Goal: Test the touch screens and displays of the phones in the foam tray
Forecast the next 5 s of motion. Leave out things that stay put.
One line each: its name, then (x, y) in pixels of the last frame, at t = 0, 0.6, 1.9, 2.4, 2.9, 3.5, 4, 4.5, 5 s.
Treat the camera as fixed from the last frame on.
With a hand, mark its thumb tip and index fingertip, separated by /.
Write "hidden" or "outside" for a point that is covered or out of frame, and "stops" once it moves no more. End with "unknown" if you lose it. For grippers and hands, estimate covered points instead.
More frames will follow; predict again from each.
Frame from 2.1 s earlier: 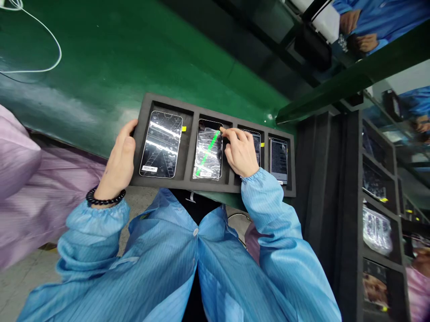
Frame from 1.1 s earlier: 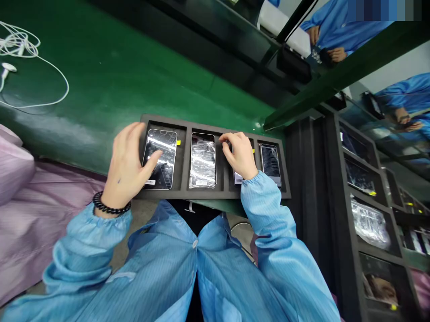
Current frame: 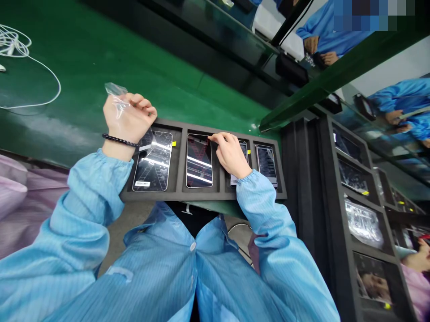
clear plastic screen film: (119, 99) (122, 97) (125, 99) (127, 98) (125, 98) (126, 98) (125, 96) (198, 190) (207, 204)
left hand: (128, 96)/(125, 104) (129, 96)/(127, 104) (130, 96)/(127, 102) (135, 88)/(126, 102) (134, 90)/(127, 102) (137, 87)/(126, 102) (138, 88)/(127, 99) (195, 178)/(198, 180) (205, 197)/(205, 198)
right hand: (222, 148)/(209, 141) (218, 160)/(203, 155) (207, 149)/(193, 141) (205, 149)/(191, 144) (211, 161)/(197, 157) (220, 181)/(204, 176) (225, 194)/(213, 194) (215, 200)/(210, 177) (222, 201)/(218, 204)

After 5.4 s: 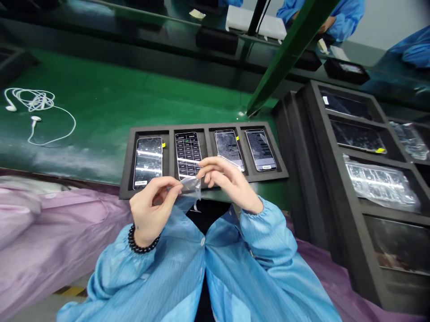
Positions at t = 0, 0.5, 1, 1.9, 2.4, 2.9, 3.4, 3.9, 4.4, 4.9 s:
clear plastic screen film: (190, 188) (185, 191) (178, 174) (187, 149) (187, 151) (187, 151) (188, 153) stops
left hand: (178, 185)/(178, 186) (172, 189)/(172, 189) (168, 163)/(162, 166) (178, 134)/(175, 134) (180, 136)/(175, 137) (182, 137)/(176, 137) (182, 138)/(178, 137) (181, 138)/(174, 131) (147, 155)/(149, 152) (110, 119)/(113, 115)
right hand: (208, 172)/(202, 176) (190, 192)/(197, 197) (190, 180)/(191, 170) (196, 166)/(197, 164) (197, 167)/(196, 166) (198, 168)/(196, 167) (198, 167)/(196, 166) (199, 166)/(198, 160) (197, 157)/(194, 146) (181, 154)/(184, 135)

